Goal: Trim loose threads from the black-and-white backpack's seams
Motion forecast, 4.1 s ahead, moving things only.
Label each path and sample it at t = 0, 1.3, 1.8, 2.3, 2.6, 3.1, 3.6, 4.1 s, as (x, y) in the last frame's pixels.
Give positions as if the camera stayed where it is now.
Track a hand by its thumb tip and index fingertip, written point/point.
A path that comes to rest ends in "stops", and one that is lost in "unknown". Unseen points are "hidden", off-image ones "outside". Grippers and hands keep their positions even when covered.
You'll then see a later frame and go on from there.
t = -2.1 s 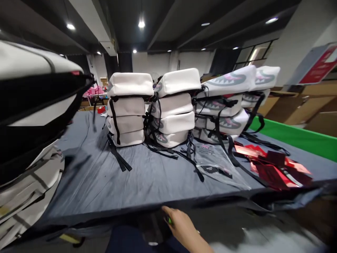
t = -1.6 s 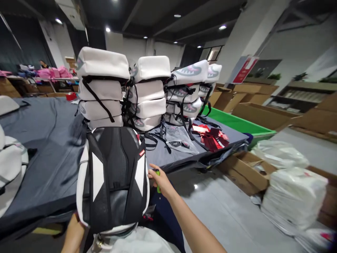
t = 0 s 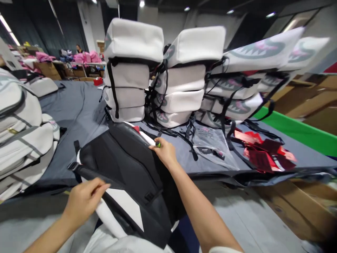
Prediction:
black-and-white shark backpack: (126, 183) (133, 169) (133, 168) (133, 167) (129, 162) (125, 160) (124, 158) (124, 157)
green thread-trimming pen: (158, 145) (162, 154) (169, 153) (177, 152) (174, 150) (170, 149) stops
right hand: (150, 147)/(154, 142) (159, 152)/(162, 150) unknown

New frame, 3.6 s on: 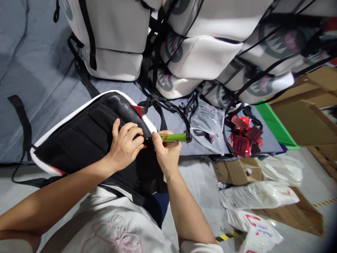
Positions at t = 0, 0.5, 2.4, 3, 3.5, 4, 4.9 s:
black-and-white shark backpack: (100, 144) (100, 142) (115, 157) (111, 196) (112, 184) (111, 175) (110, 164)
green thread-trimming pen: (171, 138) (175, 136) (171, 144) (132, 190) (139, 191) (147, 155) (132, 135)
left hand: (144, 142)/(142, 142) (145, 142)/(142, 142) (130, 138)/(125, 123) (109, 140)/(117, 112) (118, 153)/(138, 109) (117, 139)/(135, 106) (120, 133)/(131, 103)
right hand: (156, 131)/(156, 137) (158, 131)/(158, 137) (156, 137)/(158, 131) (120, 165)/(115, 162) (128, 168)/(124, 163) (136, 146)/(145, 131) (126, 134)/(134, 116)

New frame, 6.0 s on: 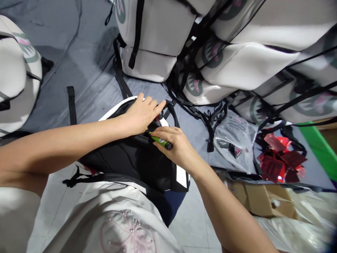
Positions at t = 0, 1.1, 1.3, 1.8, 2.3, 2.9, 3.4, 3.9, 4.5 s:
black-and-white shark backpack: (133, 151) (132, 151) (132, 151) (129, 152) (133, 152) (133, 151) (133, 152) (140, 157) (146, 157)
green thread-trimming pen: (161, 141) (159, 142) (158, 141) (158, 141) (159, 142) (157, 141) (160, 141) (152, 137) (157, 140)
left hand: (149, 124)/(165, 101) (151, 122)/(165, 102) (150, 122)/(165, 102) (150, 123)/(163, 102) (150, 121)/(163, 102) (149, 125)/(162, 102) (137, 128)/(158, 97) (133, 122)/(158, 98) (128, 117)/(151, 94)
right hand: (156, 141)/(149, 137) (154, 141)/(148, 136) (154, 141)/(148, 136) (153, 140)/(149, 136) (153, 141)/(149, 136) (154, 141)/(150, 136) (153, 139)/(151, 135) (147, 136)/(146, 130) (152, 139)/(151, 133)

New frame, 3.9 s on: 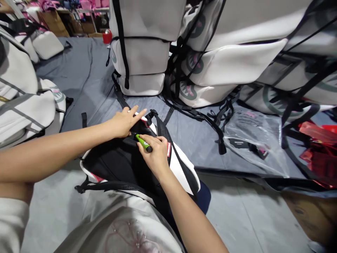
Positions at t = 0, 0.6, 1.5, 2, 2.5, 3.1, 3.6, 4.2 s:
black-and-white shark backpack: (138, 163) (142, 162) (134, 156) (132, 156) (134, 157) stops
green thread-trimming pen: (143, 143) (147, 144) (135, 136) (136, 137) (139, 139) (139, 137) (140, 139) (135, 138)
left hand: (129, 133)/(146, 110) (124, 129)/(140, 108) stops
right hand: (139, 142)/(137, 138) (143, 144)/(141, 139) (131, 136)/(130, 132) (131, 137)/(130, 132) (132, 142)/(132, 134) (135, 139)/(133, 133) (136, 140)/(130, 133) (135, 141)/(128, 134)

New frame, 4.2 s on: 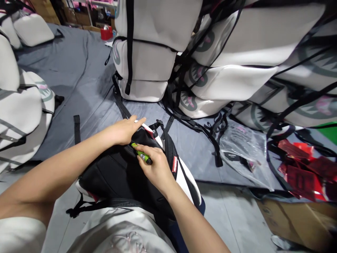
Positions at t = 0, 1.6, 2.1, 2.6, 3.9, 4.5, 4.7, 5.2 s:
black-and-white shark backpack: (137, 176) (134, 166) (140, 164) (144, 161) (136, 191) (133, 185) (133, 187) (132, 189)
green thread-trimming pen: (142, 153) (232, 178) (236, 165) (237, 160) (177, 159) (153, 154) (147, 153) (132, 150)
right hand: (141, 156)/(134, 149) (220, 165)/(215, 162) (232, 155)/(236, 157) (233, 160)/(235, 159) (167, 150)/(161, 149) (146, 158)/(142, 159) (147, 156)/(142, 158) (130, 151)/(122, 147)

